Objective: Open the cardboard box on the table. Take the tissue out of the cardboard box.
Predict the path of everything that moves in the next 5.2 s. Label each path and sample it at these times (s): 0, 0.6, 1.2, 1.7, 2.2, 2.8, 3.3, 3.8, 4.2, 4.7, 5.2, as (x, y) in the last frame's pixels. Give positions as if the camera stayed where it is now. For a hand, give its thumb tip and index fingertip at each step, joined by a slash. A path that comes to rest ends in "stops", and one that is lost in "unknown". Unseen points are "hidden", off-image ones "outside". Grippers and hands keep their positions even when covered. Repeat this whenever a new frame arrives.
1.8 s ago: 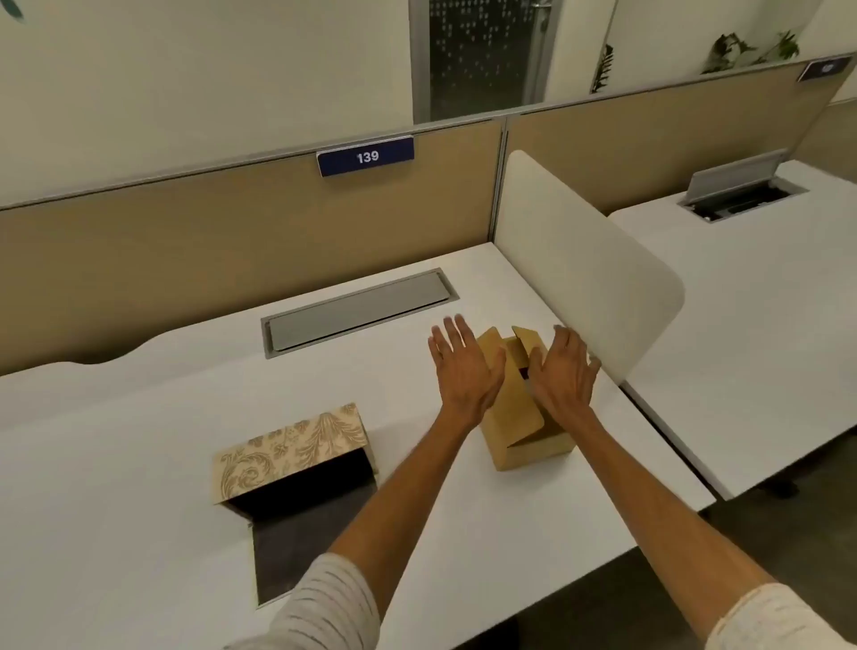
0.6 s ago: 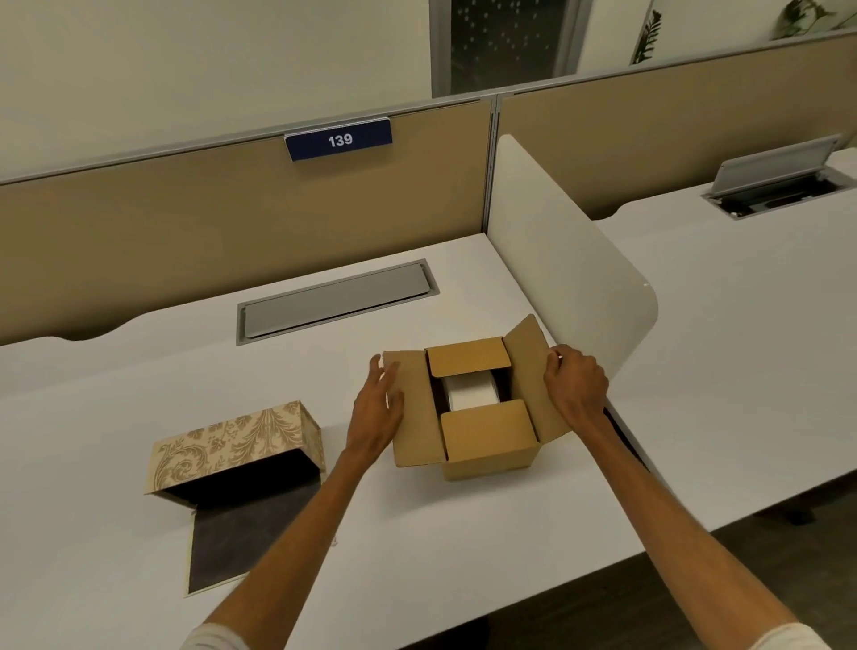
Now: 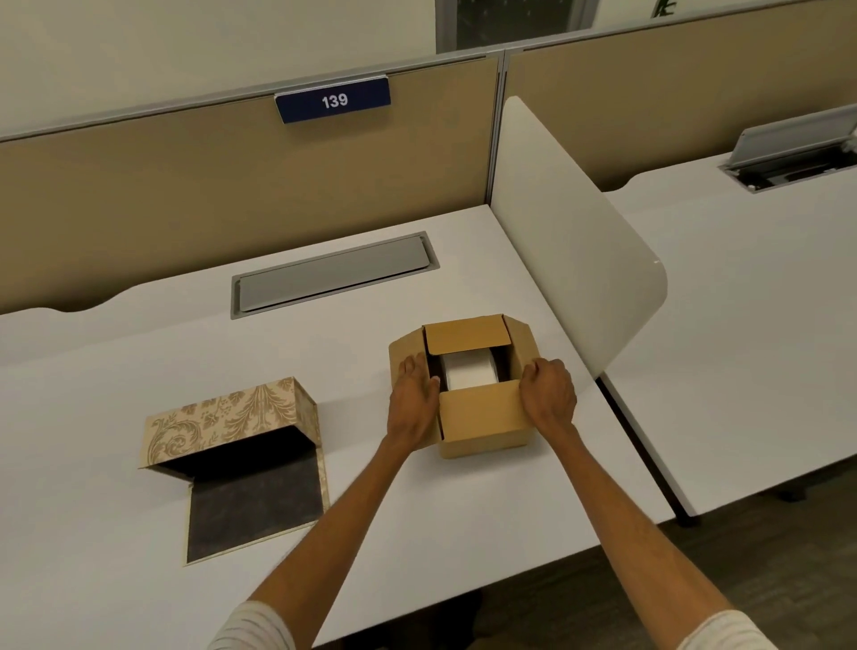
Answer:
left hand: (433, 376)/(421, 353) (434, 362)/(425, 342) (453, 336)/(440, 316) (432, 298)/(432, 294) (437, 331)/(437, 311) (422, 335)/(440, 320) (465, 339)/(453, 322) (479, 354)/(430, 352) (483, 338)/(438, 347) (481, 336)/(439, 350) (480, 319)/(467, 344)
right hand: (536, 367)/(531, 375) (536, 361)/(533, 370) (492, 387)/(493, 380) (514, 397)/(513, 415) (515, 479)/(514, 445) (505, 456)/(507, 443) (504, 393)/(513, 376) (471, 400)/(485, 396) (463, 409)/(483, 404) (453, 396)/(468, 403) (462, 379)/(472, 381)

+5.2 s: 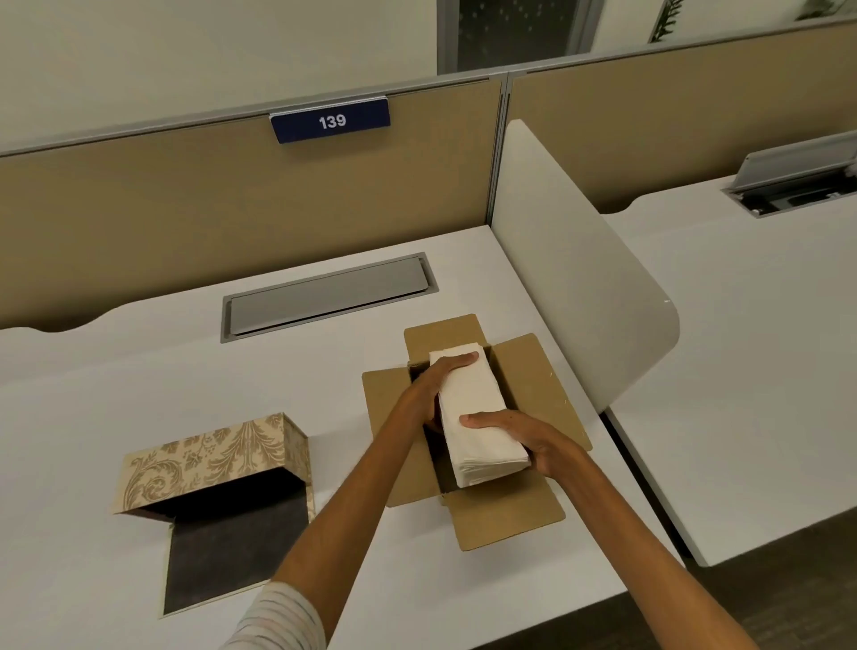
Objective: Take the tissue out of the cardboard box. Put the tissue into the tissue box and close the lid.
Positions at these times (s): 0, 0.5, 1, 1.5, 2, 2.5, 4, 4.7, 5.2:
stack of white tissues: (477, 414) (426, 417) (229, 493) (105, 565) (109, 596) (159, 554) (162, 552) (148, 566) (148, 566)
beige floral tissue box: (221, 495) (221, 495) (221, 495) (221, 495) (221, 495) (221, 495) (221, 495) (221, 495) (213, 464)
left hand: (481, 356)/(467, 378) (412, 331)/(410, 344) (217, 436)/(239, 429) (111, 541)/(143, 521) (133, 561)/(163, 548) (154, 521)/(181, 529) (158, 523)/(147, 500) (122, 485)/(98, 464) (176, 466)/(143, 433)
right hand: (462, 423)/(472, 423) (426, 417)/(436, 404) (303, 461)/(321, 449) (210, 481)/(236, 478) (218, 514)/(247, 501) (252, 489)/(288, 485) (258, 481)/(296, 462) (277, 440)/(297, 415) (213, 480)/(251, 410)

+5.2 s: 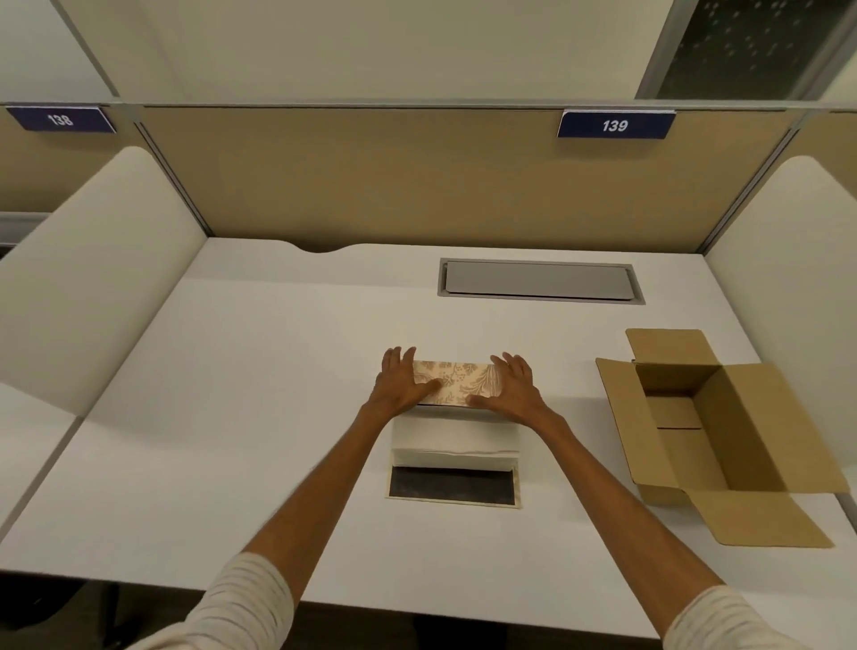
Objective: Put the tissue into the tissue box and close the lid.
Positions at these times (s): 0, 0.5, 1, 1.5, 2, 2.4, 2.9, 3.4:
beige floral tissue box: (457, 390) (451, 391) (449, 414) (453, 438) (454, 452) stops
left hand: (440, 381)/(410, 346) (432, 392)/(412, 363) (416, 417)/(408, 387) (413, 460)/(404, 435) (410, 490)/(400, 446) (408, 492)/(400, 450) (432, 498)/(400, 451) (439, 456)/(405, 421)
right hand: (467, 402)/(496, 356) (468, 407)/(488, 366) (469, 433)/(490, 389) (479, 476)/(487, 438) (479, 501)/(485, 462) (482, 500)/(486, 466) (468, 506)/(486, 462) (474, 461)/(496, 434)

